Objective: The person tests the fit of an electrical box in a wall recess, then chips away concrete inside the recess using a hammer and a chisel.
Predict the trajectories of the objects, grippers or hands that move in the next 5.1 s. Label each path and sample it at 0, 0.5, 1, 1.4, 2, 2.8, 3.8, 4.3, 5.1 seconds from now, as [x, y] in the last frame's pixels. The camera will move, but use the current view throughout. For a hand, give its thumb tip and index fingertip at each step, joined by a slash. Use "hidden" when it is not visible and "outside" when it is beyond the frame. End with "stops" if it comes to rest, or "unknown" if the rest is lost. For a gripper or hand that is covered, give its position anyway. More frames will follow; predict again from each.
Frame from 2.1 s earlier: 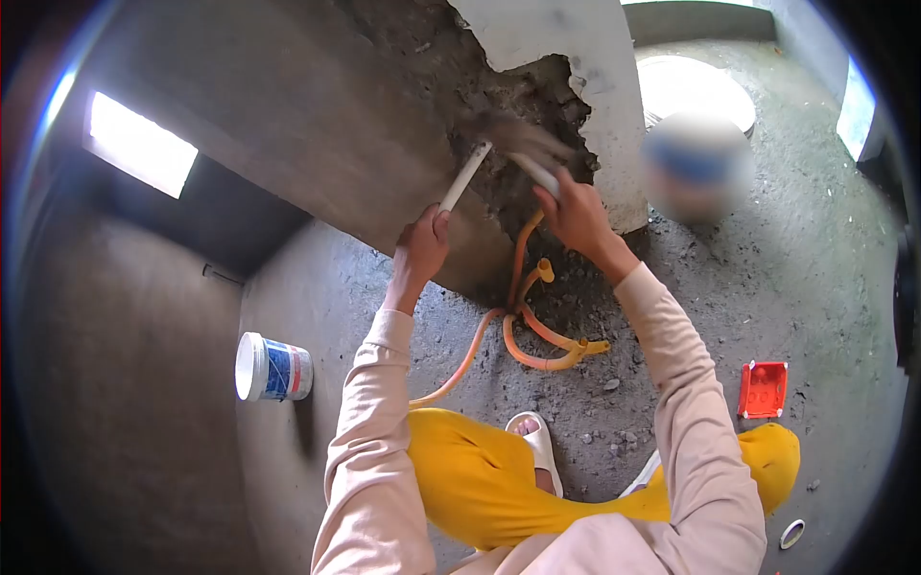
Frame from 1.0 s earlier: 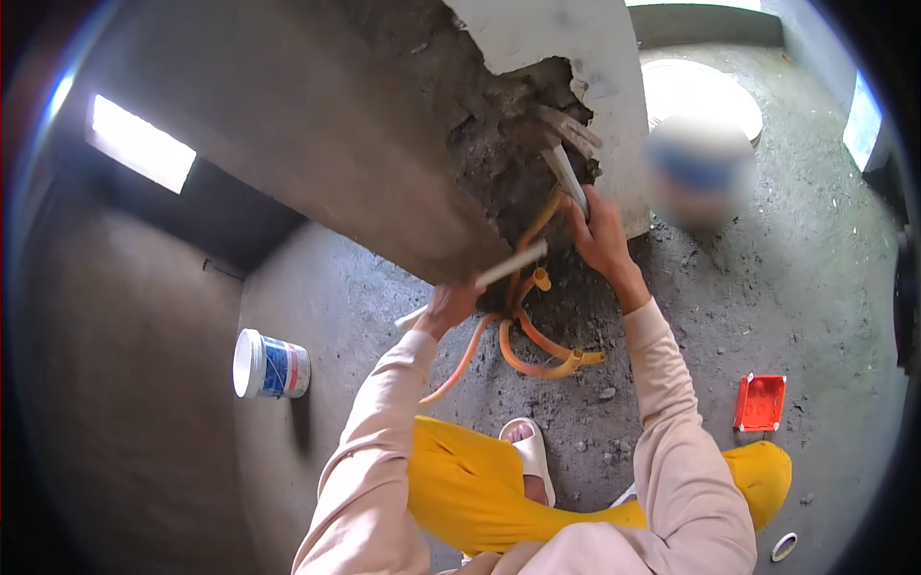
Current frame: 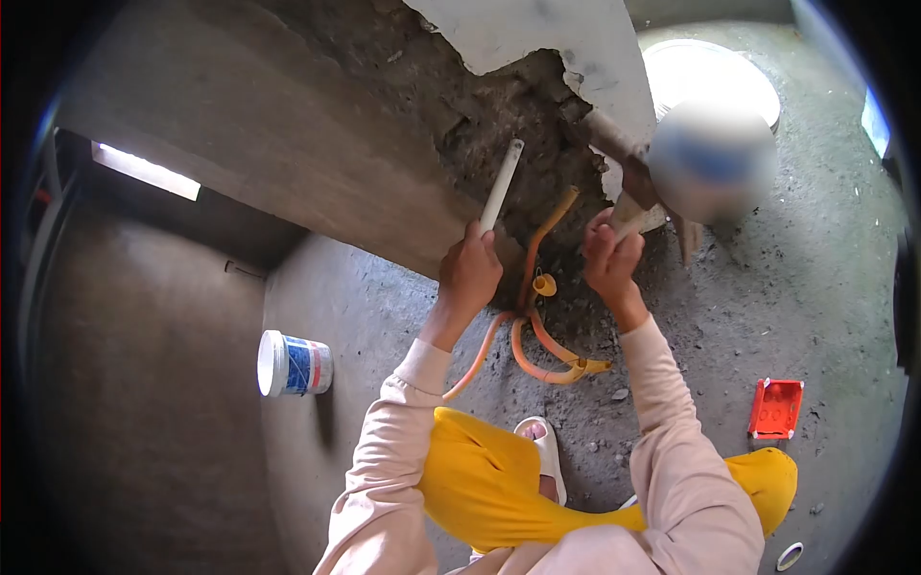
claw hammer: [633, 206] [566, 181] [590, 172] [551, 185] [550, 235] [562, 206] [569, 170] [585, 169] [520, 160]
white pipe-handled chisel: [492, 210] [495, 211] [484, 234] [465, 241] [479, 264] [454, 245] [456, 252] [468, 246] [467, 241]
left hand: [489, 237]/[482, 235] [492, 238]/[484, 238] [481, 259]/[476, 251] [460, 260]/[459, 257] [473, 288]/[469, 273] [454, 277]/[444, 265] [459, 252]/[466, 256] [469, 263]/[466, 258] [465, 248]/[467, 250]
right hand: [591, 223]/[593, 215] [574, 216]/[581, 216] [584, 207]/[588, 210] [554, 219]/[561, 215] [553, 267]/[565, 266] [548, 235]/[554, 229] [561, 203]/[571, 207] [588, 205]/[586, 211] [536, 198]/[550, 196]

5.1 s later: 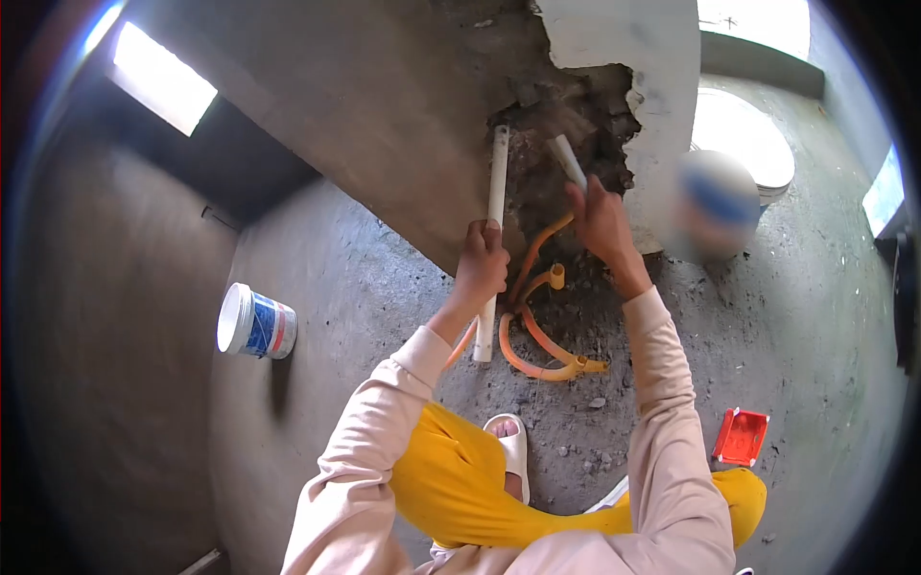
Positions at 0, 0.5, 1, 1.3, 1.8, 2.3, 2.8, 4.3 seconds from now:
claw hammer: [567, 158] [608, 176] [640, 177] [636, 180] [649, 174] [666, 153] [647, 177] [587, 229]
white pipe-handled chisel: [494, 223] [491, 219] [480, 204] [530, 215] [514, 176] [516, 177] [495, 214] [491, 217]
left hand: [492, 229]/[489, 232] [490, 236]/[481, 235] [485, 226]/[475, 221] [521, 234]/[511, 224] [512, 192]/[502, 200] [515, 193]/[504, 200] [485, 237]/[477, 226] [476, 241]/[466, 231]
right hand: [575, 197]/[585, 198] [610, 209]/[614, 211] [640, 215]/[640, 221] [635, 212]/[631, 223] [634, 207]/[636, 209] [636, 189]/[635, 196] [631, 203]/[628, 216] [560, 238]/[548, 244]

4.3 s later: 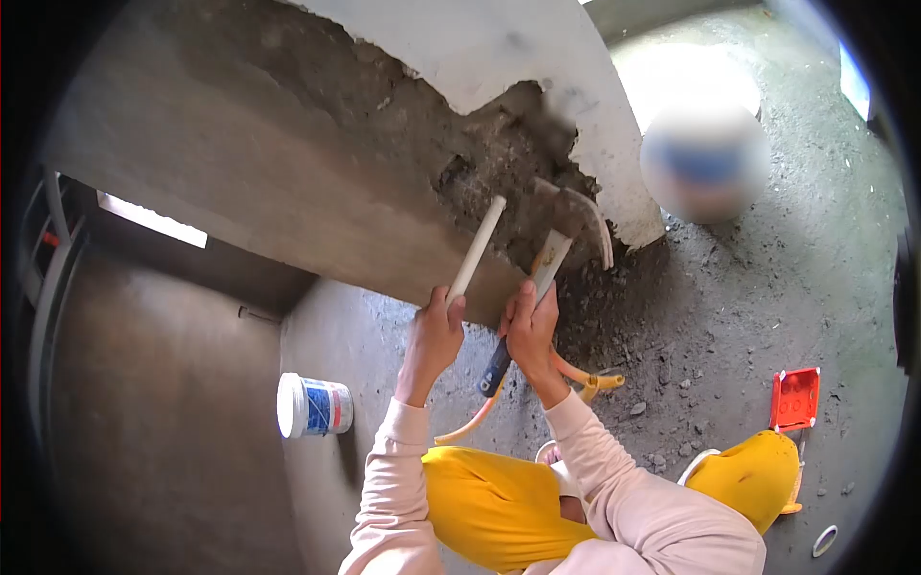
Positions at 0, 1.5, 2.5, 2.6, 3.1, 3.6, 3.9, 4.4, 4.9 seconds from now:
claw hammer: [553, 256] [517, 265] [558, 264] [553, 251] [561, 245] [567, 261] [573, 249] [555, 220] [610, 272]
white pipe-handled chisel: [465, 273] [451, 265] [452, 273] [458, 278] [470, 250] [472, 252] [475, 250] [480, 241] [478, 242]
left hand: [457, 299]/[447, 292] [444, 289]/[435, 288] [444, 292]/[434, 288] [450, 295]/[440, 289] [463, 273]/[458, 273] [466, 275]/[459, 275] [471, 269]/[463, 270] stops
right hand: [526, 276]/[521, 283] [504, 286]/[497, 290] [537, 280]/[523, 286] [537, 270]/[524, 278] [542, 263]/[536, 271] [530, 275]/[530, 278] [538, 262]/[535, 270] [548, 246]/[550, 257] [552, 258]/[546, 269]

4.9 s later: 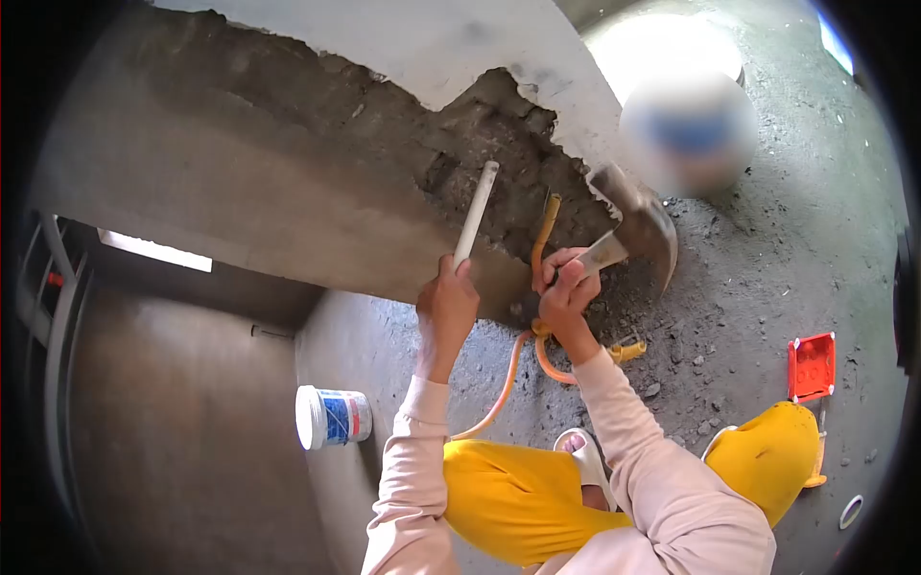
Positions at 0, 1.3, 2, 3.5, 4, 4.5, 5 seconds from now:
claw hammer: [604, 253] [553, 211] [531, 202] [518, 159] [512, 211] [508, 182] [546, 181]
white pipe-handled chisel: [468, 237] [470, 237] [472, 240] [481, 299] [473, 270] [475, 272] [486, 272]
left hand: [465, 265]/[458, 267] [470, 263]/[459, 263] [471, 265]/[459, 262] [476, 332]/[473, 322] [479, 292]/[479, 290] [475, 281]/[478, 279] [490, 273]/[500, 280]
right hand: [543, 245]/[539, 257] [542, 235]/[545, 247] [535, 227]/[550, 238] [528, 208]/[531, 207] [514, 248]/[533, 233] [514, 207]/[531, 205] [545, 215]/[557, 212]

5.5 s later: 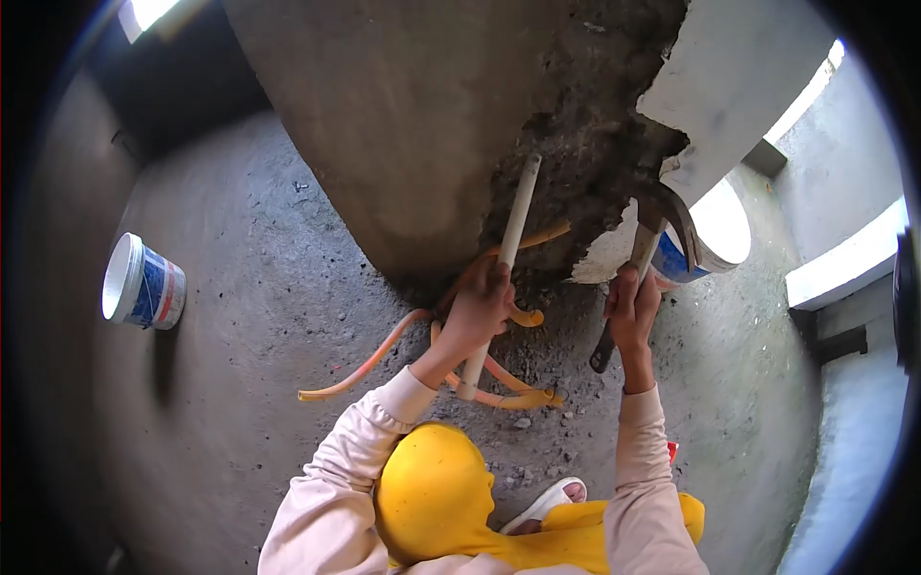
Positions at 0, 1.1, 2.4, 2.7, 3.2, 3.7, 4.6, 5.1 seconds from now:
claw hammer: [645, 244] [638, 239] [734, 276] [736, 274] [661, 267] [655, 278] [659, 254] [703, 249]
white pipe-handled chisel: [507, 256] [493, 244] [469, 274] [497, 276] [496, 264] [500, 262] [527, 236] [527, 196]
left hand: [507, 267]/[513, 270] [486, 273]/[476, 258] [447, 313]/[451, 299] [470, 312]/[467, 293] [480, 291]/[476, 282] [485, 286]/[482, 280] [507, 253]/[498, 256] [499, 211]/[484, 221]
right hand: [629, 268]/[619, 273] [624, 264]/[614, 273] [728, 295]/[709, 289] [724, 299]/[707, 288] [655, 297]/[645, 289] [620, 291]/[611, 287] [652, 279]/[631, 278] [674, 270]/[667, 266]

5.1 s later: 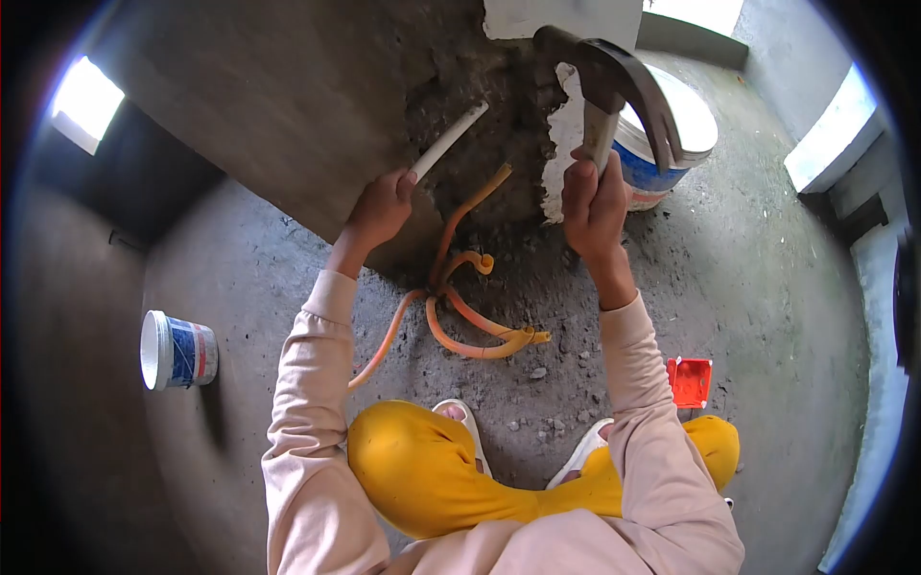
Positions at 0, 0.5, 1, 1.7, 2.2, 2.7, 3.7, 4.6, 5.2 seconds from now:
claw hammer: [600, 126] [592, 93] [536, 106] [581, 151] [514, 152] [446, 182] [445, 239] [472, 154] [551, 116]
white pipe-handled chisel: [435, 152] [436, 145] [435, 145] [428, 209] [450, 204] [467, 203] [468, 188] [460, 184] [452, 161]
left hand: [411, 174]/[408, 188] [413, 163]/[406, 181] [412, 163]/[408, 176] [418, 240]/[421, 235] [450, 234]/[457, 231] [466, 230]/[469, 224] [465, 226]/[461, 218] [452, 221]/[454, 221] [443, 193]/[443, 198]
right hand: [574, 158]/[573, 159] [547, 133]/[560, 139] [529, 135]/[542, 138] [581, 180]/[586, 187] [527, 184]/[532, 161] [474, 202]/[480, 179] [465, 220]/[471, 197] [490, 183]/[507, 168] [552, 147]/[572, 151]

